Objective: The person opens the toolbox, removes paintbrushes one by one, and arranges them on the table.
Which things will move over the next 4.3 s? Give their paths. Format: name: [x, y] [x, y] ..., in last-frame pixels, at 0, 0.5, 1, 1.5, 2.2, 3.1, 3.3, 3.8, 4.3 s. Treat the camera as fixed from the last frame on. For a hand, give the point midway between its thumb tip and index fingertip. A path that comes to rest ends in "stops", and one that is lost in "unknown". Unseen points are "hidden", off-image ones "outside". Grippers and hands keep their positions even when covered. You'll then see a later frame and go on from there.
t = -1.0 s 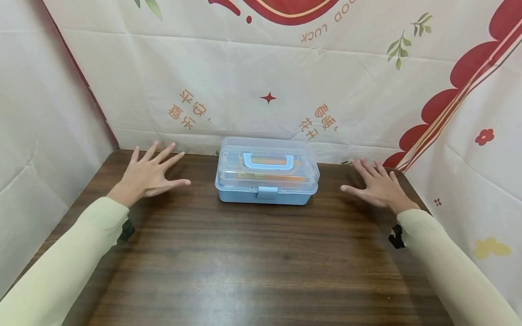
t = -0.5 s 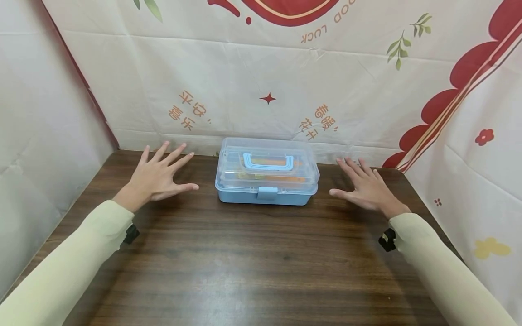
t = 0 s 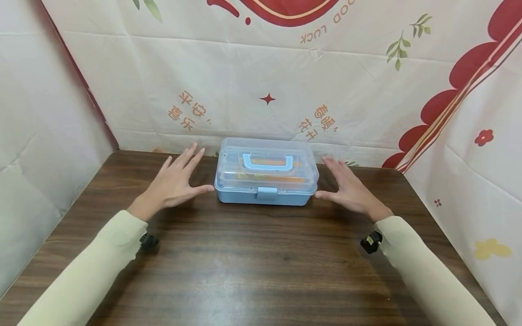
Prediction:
blue plastic toolbox with clear lid: [267, 172] [267, 172] [267, 172] [267, 172] [267, 172] [267, 173] [267, 175] [266, 180] [265, 185]
left hand: [217, 167] [225, 165] [227, 163] [229, 167] [230, 169] [228, 171] [227, 172] [224, 177] [222, 180]
right hand: [329, 175] [324, 165] [323, 169] [320, 172] [317, 175] [318, 178] [317, 180] [319, 184] [322, 188]

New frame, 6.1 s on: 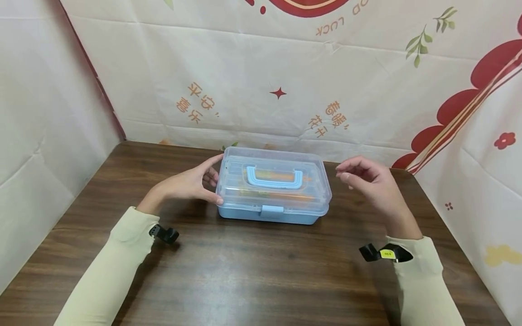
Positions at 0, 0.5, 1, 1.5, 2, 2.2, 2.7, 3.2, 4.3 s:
right hand: [347, 174] [308, 213] [292, 224] [288, 217] stops

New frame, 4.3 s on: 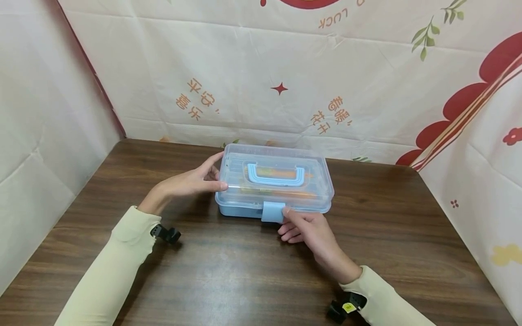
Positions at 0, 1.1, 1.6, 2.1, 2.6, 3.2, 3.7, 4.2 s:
left hand: [234, 167] [233, 167] [233, 167] [233, 167] [233, 167] [233, 167] [230, 175] [231, 178]
right hand: [290, 217] [290, 223] [287, 235] [286, 231] [291, 229] [334, 177] [341, 176] [333, 189]

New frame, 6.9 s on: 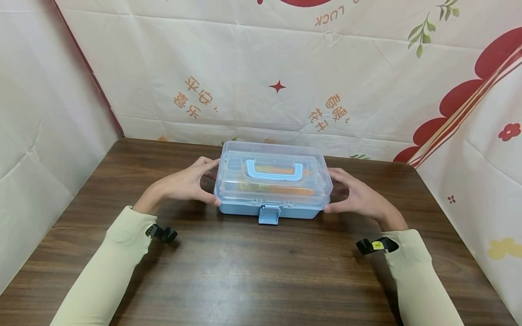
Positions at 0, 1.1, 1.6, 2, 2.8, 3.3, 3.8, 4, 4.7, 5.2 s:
left hand: [230, 178] [230, 173] [230, 173] [229, 173] [227, 164] [227, 165] [227, 164] [227, 164] [227, 161] [226, 160]
right hand: [329, 188] [333, 184] [333, 175] [333, 174] [333, 174] [334, 173] [332, 173] [332, 173] [333, 170] [333, 168]

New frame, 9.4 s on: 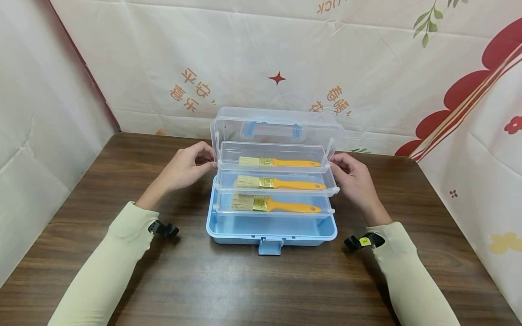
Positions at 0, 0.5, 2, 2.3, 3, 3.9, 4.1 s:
right hand: [335, 162] [334, 162] [329, 171] [329, 170] stops

